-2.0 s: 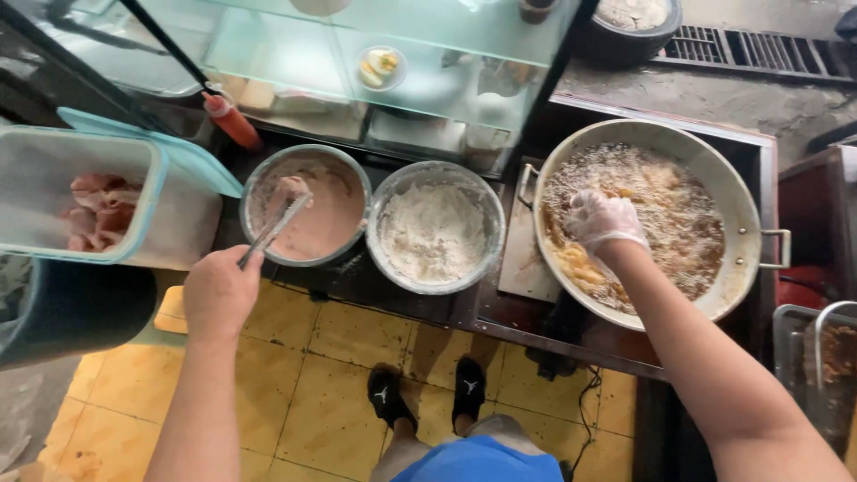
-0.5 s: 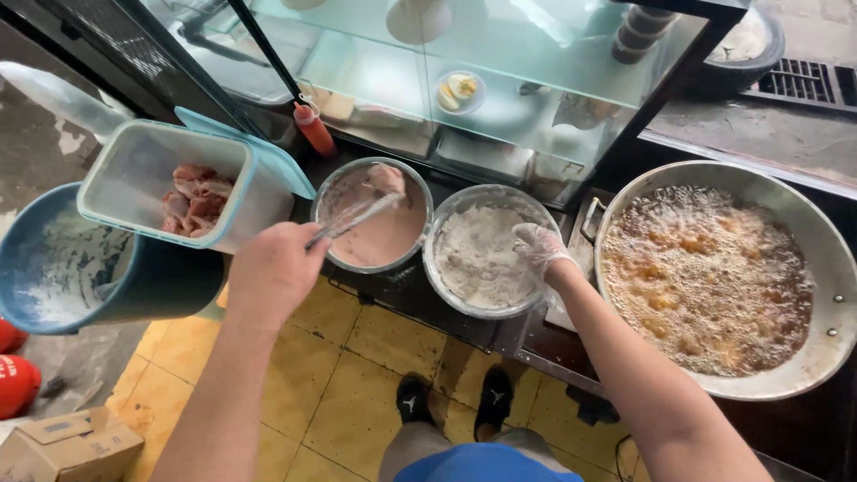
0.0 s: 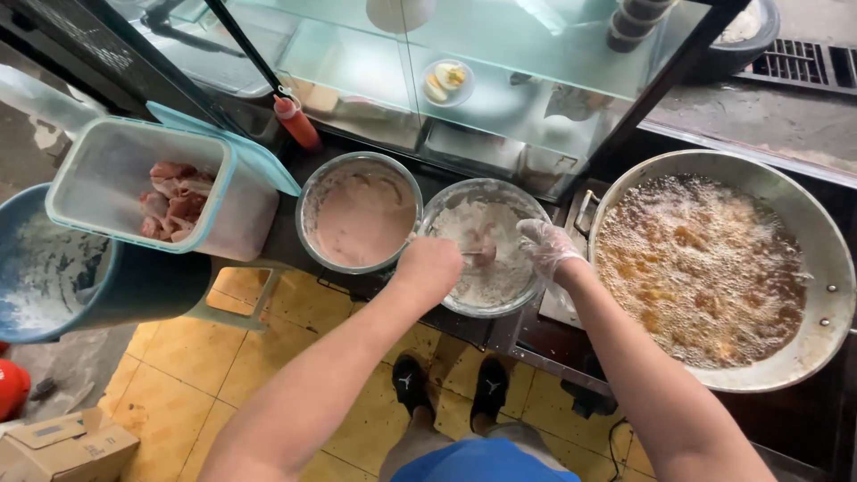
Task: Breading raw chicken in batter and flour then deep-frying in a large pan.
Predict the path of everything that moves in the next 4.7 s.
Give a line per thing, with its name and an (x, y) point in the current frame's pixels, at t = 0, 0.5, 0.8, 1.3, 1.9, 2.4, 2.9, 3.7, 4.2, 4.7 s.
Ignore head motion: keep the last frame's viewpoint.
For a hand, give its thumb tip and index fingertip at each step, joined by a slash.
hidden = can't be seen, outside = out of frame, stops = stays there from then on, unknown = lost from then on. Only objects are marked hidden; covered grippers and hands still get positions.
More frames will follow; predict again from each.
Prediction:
metal tongs: (469, 253) (341, 223) (336, 215) (357, 205) (329, 195) (327, 204) (325, 209) (322, 204) stops
left hand: (440, 266)/(440, 267) (328, 239)/(314, 243) (316, 229)/(311, 235) (343, 215)/(338, 217) (317, 215)/(310, 218) (314, 226)/(305, 227) (313, 230)/(304, 230) (309, 224)/(301, 224) stops
right hand: (521, 245)/(518, 227) (447, 260)/(455, 211) (453, 250)/(460, 238) (504, 243)/(509, 231) (507, 272)/(511, 260) (510, 237)/(512, 246) (480, 230)/(471, 233) (451, 265)/(449, 241) (520, 235)/(520, 235) (501, 245)/(487, 245)

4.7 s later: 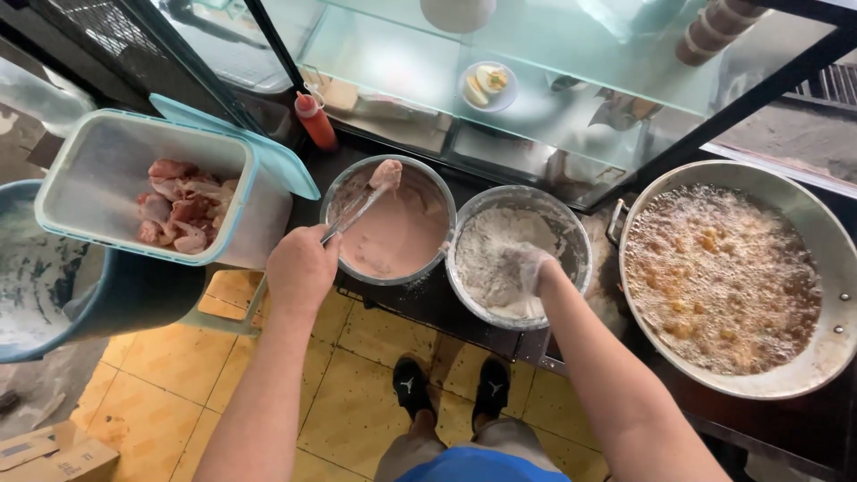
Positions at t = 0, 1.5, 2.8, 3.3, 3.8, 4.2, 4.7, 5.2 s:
right hand: (514, 252)/(498, 252) (529, 241)/(521, 228) (531, 242)/(535, 233) (534, 276)/(525, 269) (508, 249)/(511, 235) (514, 249)/(524, 232) (526, 246)/(524, 232) (534, 239)/(545, 201)

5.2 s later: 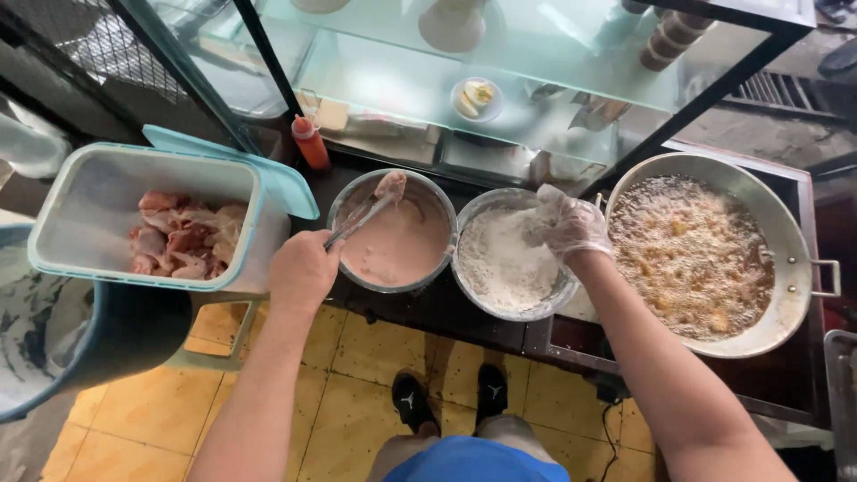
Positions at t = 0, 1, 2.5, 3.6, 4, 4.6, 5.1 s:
metal tongs: (358, 220) (362, 232) (345, 236) (424, 243) (507, 245) (392, 237) (394, 234)
chicken piece: (546, 214) (539, 221) (757, 285) hidden hidden hidden hidden
chicken piece: (391, 186) (393, 198) (383, 189) (453, 210) (532, 254) stops
left hand: (342, 241)/(329, 233) (347, 253)/(336, 247) (336, 262)/(319, 260) (405, 262)/(392, 266) (480, 255)/(476, 258) (382, 246)/(372, 260) (379, 243)/(369, 245)
right hand: (534, 233)/(540, 197) (520, 242)/(533, 204) (819, 260)/(832, 253) (534, 249)/(537, 229) (543, 242)/(540, 222) (484, 276)/(478, 270) (486, 278)/(475, 257)

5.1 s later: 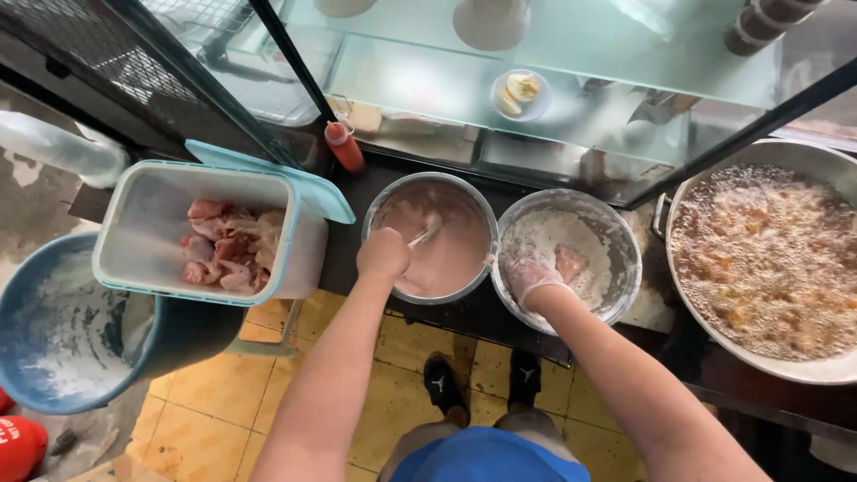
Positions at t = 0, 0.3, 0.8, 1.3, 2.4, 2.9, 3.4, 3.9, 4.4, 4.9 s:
metal tongs: (422, 237) (412, 241) (405, 245) (437, 234) (401, 227) (409, 236) (407, 240) (404, 233) (401, 233) (410, 236)
left hand: (406, 246)/(396, 248) (396, 259)/(382, 258) (390, 256)/(381, 255) (420, 256)/(416, 257) (380, 251)/(372, 252) (393, 259)/(382, 260) (390, 263)/(381, 261) (385, 255)/(376, 250) (381, 254)/(373, 253) (395, 261)/(384, 258)
right hand: (518, 282)/(507, 259) (518, 276)/(508, 257) (510, 275)/(500, 262) (512, 278)/(494, 248) (565, 247)/(562, 236) (568, 252)/(568, 250) (538, 233)/(526, 242) (561, 265)/(564, 252) (530, 255)/(533, 244) (579, 241)/(578, 238)

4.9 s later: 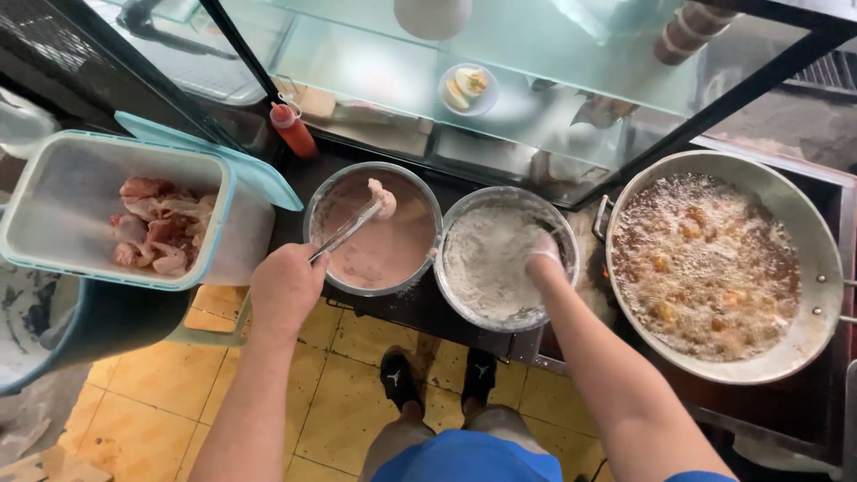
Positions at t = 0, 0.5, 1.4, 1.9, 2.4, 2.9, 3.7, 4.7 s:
chicken piece: hidden hidden hidden hidden hidden (521, 223) (484, 253) (506, 245)
chicken wing piece: (383, 199) (386, 202) (379, 209) (376, 211) (372, 213) (372, 208) (370, 204) (379, 206)
left hand: (328, 256)/(318, 253) (337, 267)/(328, 260) (330, 270)/(321, 273) (321, 267)/(311, 266) (313, 266)/(306, 267) (314, 262)/(307, 259) (314, 262)/(305, 255) (319, 259)/(312, 253)
right hand: (532, 243)/(532, 239) (469, 251)/(467, 254) (502, 232)/(500, 235) (532, 265)/(523, 251) (493, 244)/(496, 239) (512, 233)/(514, 221) (489, 250)/(495, 246) (493, 266)/(488, 240)

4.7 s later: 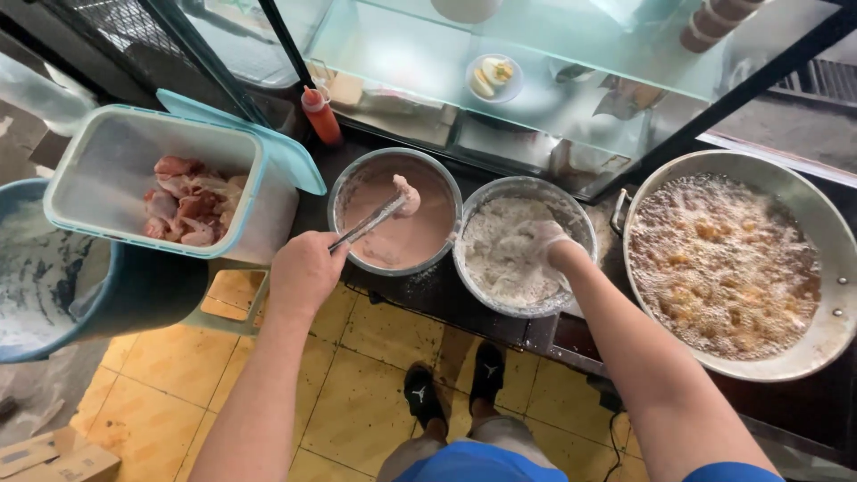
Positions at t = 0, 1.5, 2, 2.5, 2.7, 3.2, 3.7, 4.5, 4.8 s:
metal tongs: (366, 224) (365, 219) (370, 217) (360, 212) (365, 216) (362, 222) (357, 223) (407, 227) (505, 241)
chicken piece: (525, 244) (541, 225) (532, 231) (657, 223) (660, 225) (646, 213) hidden hidden hidden
chicken wing piece: (407, 195) (413, 187) (407, 185) (391, 174) (392, 179) (390, 183) (396, 183) (444, 193) (522, 247)
left hand: (347, 244)/(339, 239) (346, 238)/(337, 230) (351, 238)/(340, 232) (351, 236)/(336, 231) (353, 243)/(339, 239) (350, 249)/(336, 242) (340, 246)/(332, 245) (382, 251)/(372, 246) (483, 252)/(471, 251)
right hand: (512, 264)/(506, 239) (521, 227)/(535, 222) (511, 243)/(531, 211) (649, 217)/(661, 191) (654, 222)/(668, 207) (684, 194)/(696, 188) (528, 213)/(531, 197) (523, 229)/(528, 213) (537, 231)/(536, 214)

